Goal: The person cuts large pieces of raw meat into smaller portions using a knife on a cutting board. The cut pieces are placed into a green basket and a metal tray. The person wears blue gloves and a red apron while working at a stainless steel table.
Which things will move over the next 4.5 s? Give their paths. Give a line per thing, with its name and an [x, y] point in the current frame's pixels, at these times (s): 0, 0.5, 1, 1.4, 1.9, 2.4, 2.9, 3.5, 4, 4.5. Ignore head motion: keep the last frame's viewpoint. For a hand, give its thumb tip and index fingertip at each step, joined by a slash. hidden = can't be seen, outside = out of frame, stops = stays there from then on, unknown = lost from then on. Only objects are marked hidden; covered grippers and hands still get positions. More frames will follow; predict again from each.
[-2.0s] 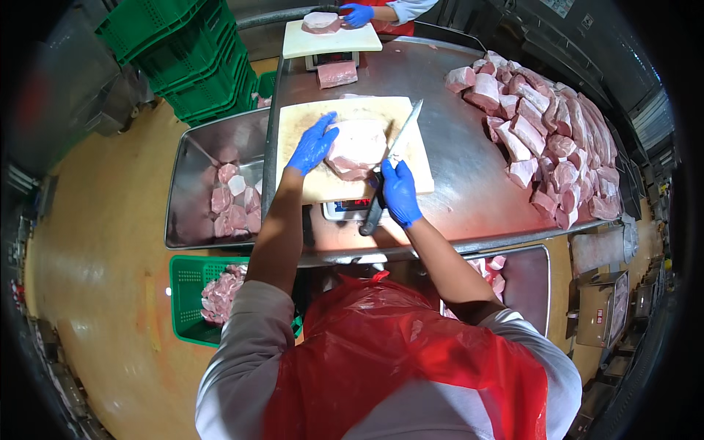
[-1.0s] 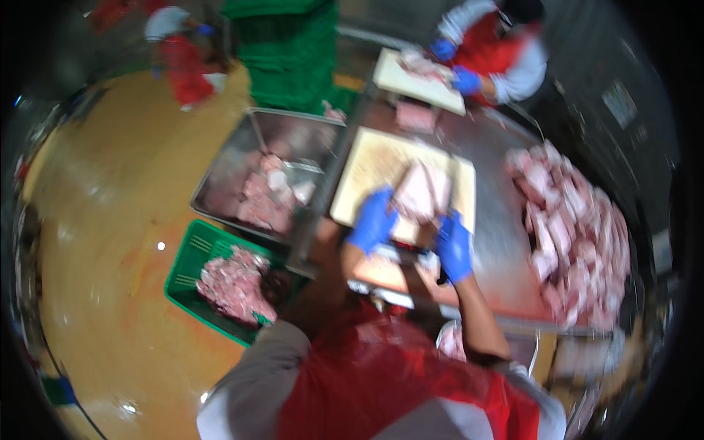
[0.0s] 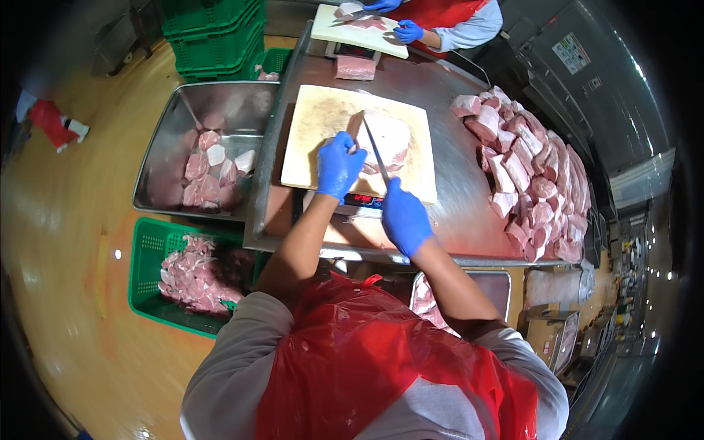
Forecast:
long knife with black handle: [384, 173] [378, 198] [432, 189] [404, 152] [356, 145] [414, 208] [357, 173] [392, 165] [404, 175] [431, 167]
large round fat-capped pork piece: [382, 142] [377, 140] [377, 140] [371, 140] [373, 140] [372, 143] [372, 143] [383, 145] [366, 153] [367, 141]
left hand: [361, 150]/[350, 149] [325, 160]/[318, 160] [310, 122]/[312, 110] [359, 113]/[357, 111] [341, 160]/[337, 156] [317, 164]/[310, 154] [334, 185]/[327, 184] [377, 131]/[387, 121] [378, 144]/[387, 128] [367, 176]/[366, 164]
right hand: [390, 199]/[393, 191] [391, 230]/[393, 219] [424, 191]/[420, 195] [399, 152]/[394, 154] [363, 166]/[365, 160] [431, 224]/[433, 214] [367, 190]/[368, 179] [399, 174]/[397, 166] [419, 182]/[416, 176] [440, 179]/[444, 177]

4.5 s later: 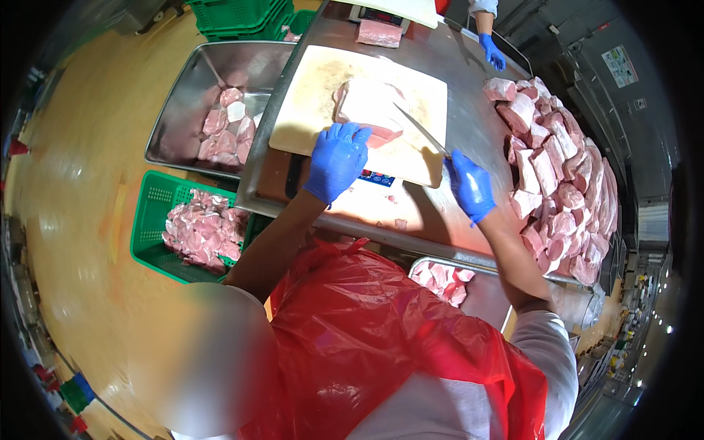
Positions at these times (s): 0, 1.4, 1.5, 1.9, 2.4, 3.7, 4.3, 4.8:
long knife with black handle: [440, 148] [454, 170] [460, 163] [412, 124] [416, 125] [361, 126] [446, 178] [400, 122]
thin pink meat strip: [376, 141] [267, 166] hidden hidden hidden hidden hidden hidden
small pink meat scrap: hidden hidden hidden hidden hidden [351, 142] [260, 185] hidden
left hand: [362, 148]/[363, 134] [259, 174]/[253, 170] [219, 209]/[215, 193] [353, 87]/[358, 76] [336, 138]/[328, 114] [346, 144]/[344, 144] [252, 189]/[246, 185] [341, 91]/[341, 79]
right hand: [448, 163]/[453, 162] [463, 183]/[465, 175] [457, 178]/[459, 179] [412, 121]/[401, 125] [414, 120]/[407, 119] [371, 145]/[375, 139] [454, 191]/[458, 187] [399, 120]/[389, 127]

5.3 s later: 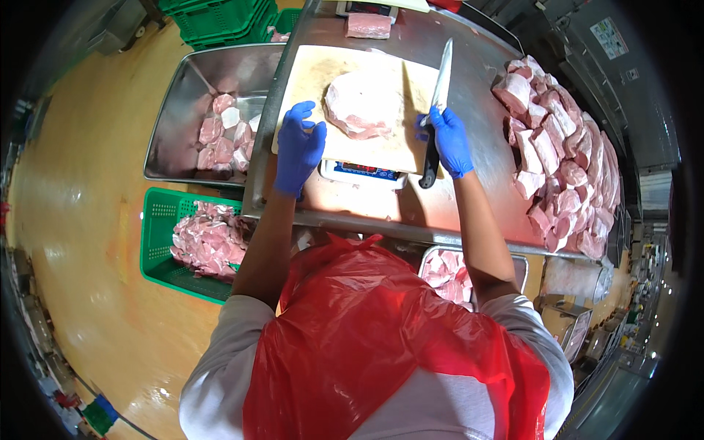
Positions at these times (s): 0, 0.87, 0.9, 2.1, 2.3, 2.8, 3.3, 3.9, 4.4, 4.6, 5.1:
long knife with black handle: [438, 104] [445, 144] [446, 142] [341, 122] [348, 127] [394, 129] [389, 132] [228, 213] [253, 227] [329, 144] [449, 135]
large round fat-capped pork piece: [362, 104] [346, 106] [345, 105] [338, 98] [338, 98] [338, 98] [338, 98] [338, 98] [338, 98] [338, 98] [368, 97]
pale pink meat strip: hidden hidden hidden hidden hidden [373, 108] [369, 99] [192, 205] hidden hidden hidden
small pink meat scrap: hidden hidden hidden hidden hidden [367, 154] [351, 175] hidden hidden hidden hidden
left hand: [323, 124]/[309, 103] [345, 90]/[334, 71] [347, 89]/[340, 70] [304, 140]/[300, 131] [285, 147]/[283, 139] [362, 151]/[342, 129] [346, 179]/[349, 167] [186, 252]/[168, 243] [174, 253]/[163, 239] [197, 207]/[189, 192] [360, 114]/[368, 72]
right hand: [432, 106]/[422, 114] [434, 152]/[425, 160] [435, 151]/[427, 159] [362, 136]/[362, 129] [369, 142]/[370, 135] [407, 150]/[414, 147] [390, 149]/[393, 156] [237, 218]/[240, 212] [270, 230]/[273, 223] [339, 162]/[342, 166] [444, 150]/[443, 150]

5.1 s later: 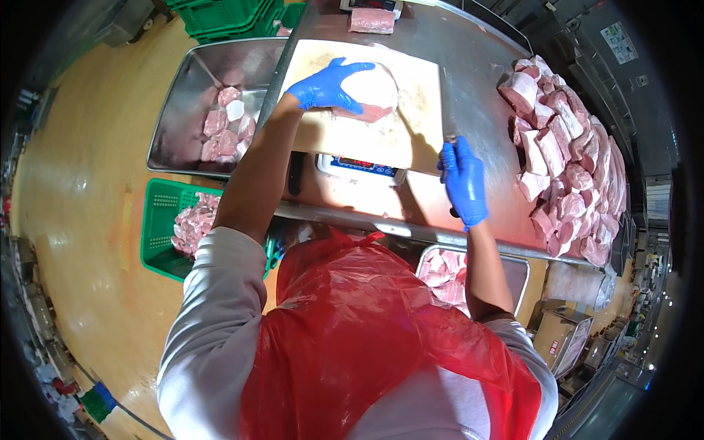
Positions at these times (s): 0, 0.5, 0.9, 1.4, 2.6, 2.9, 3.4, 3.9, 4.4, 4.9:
long knife with black handle: [449, 132] [350, 97] [408, 144] [434, 128] [452, 159] [417, 107] [417, 115] [430, 119] [378, 107] [452, 129]
small pink meat scrap: hidden hidden [355, 126] [329, 145] hidden hidden hidden hidden hidden hidden
left hand: [359, 110]/[369, 68] [316, 156]/[319, 144] [303, 134]/[303, 121] [325, 159]/[327, 154] [328, 113]/[335, 93] [370, 120]/[371, 89] [374, 121]/[349, 83] [345, 118]/[355, 83] [344, 167]/[351, 155] [376, 131]/[380, 121]
right hand: [443, 147]/[442, 147] [365, 115]/[367, 107] [422, 159]/[425, 153] [436, 144]/[441, 143] [449, 171]/[452, 175] [418, 121]/[424, 122] [419, 127]/[423, 127] [428, 132]/[433, 133] [390, 120]/[395, 115] [458, 142]/[462, 139]

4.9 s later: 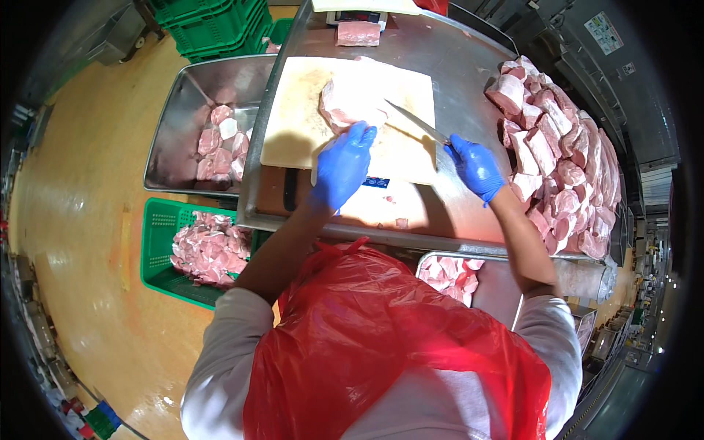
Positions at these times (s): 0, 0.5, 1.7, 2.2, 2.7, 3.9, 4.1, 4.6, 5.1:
long knife with black handle: [440, 137] [360, 124] [403, 180] [391, 109] [356, 124] [384, 174] [411, 195] [357, 140] [391, 202]
large round fat-capped pork piece: [353, 100] [353, 100] [353, 100] [343, 104] [351, 117] stops
thin pink meat trimming: hidden [346, 132] [277, 174] hidden hidden hidden hidden hidden hidden
pink and white meat slice: hidden hidden hidden hidden hidden hidden hidden [342, 135] [313, 142]
left hand: [365, 145]/[368, 134] [346, 151]/[345, 144] [262, 192]/[256, 187] [323, 91]/[325, 81] [322, 142]/[320, 127] [342, 145]/[336, 137] [335, 136]/[325, 125] [337, 143]/[333, 134] [296, 151]/[294, 146]
right hand: [447, 150]/[450, 147] [369, 139]/[375, 135] [416, 193]/[418, 188] [394, 105]/[388, 110] [360, 139]/[368, 140] [394, 197]/[399, 191] [418, 218]/[424, 212] [358, 165]/[366, 157] [400, 222]/[405, 215]

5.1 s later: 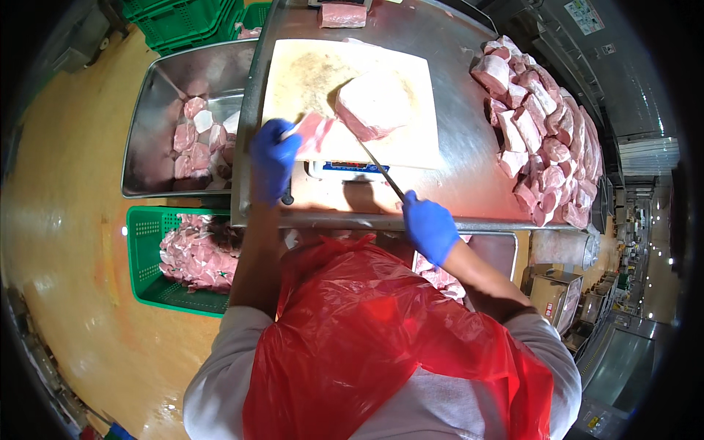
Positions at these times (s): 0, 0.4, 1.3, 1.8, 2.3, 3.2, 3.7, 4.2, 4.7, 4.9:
long knife with black handle: [396, 189] [446, 158] [370, 122] [347, 102] [373, 153] [369, 135] [387, 175] [448, 135] [400, 112] [426, 59]
large round fat-capped pork piece: [372, 106] [372, 106] [368, 105] [367, 106] [367, 106] [367, 106] [367, 106] [367, 106] [361, 105] [237, 84]
thin pink meat trimming: hidden hidden hidden hidden hidden [336, 119] [287, 131] hidden hidden hidden
left hand: [294, 142]/[291, 137] [187, 219]/[179, 199] [332, 133]/[328, 115] [318, 127]/[319, 114] [304, 127]/[302, 116] [338, 123]/[334, 124] [285, 136]/[281, 131] [180, 190]/[174, 179] [186, 215]/[185, 203] [194, 209]/[189, 197]
right hand: [407, 209]/[411, 202] [439, 163]/[437, 169] [379, 140]/[383, 136] [351, 129]/[356, 122] [381, 175]/[385, 168] [375, 158]/[380, 153] [401, 195]/[406, 187] [442, 134]/[433, 141] [400, 96]/[389, 103] [431, 40]/[407, 37]

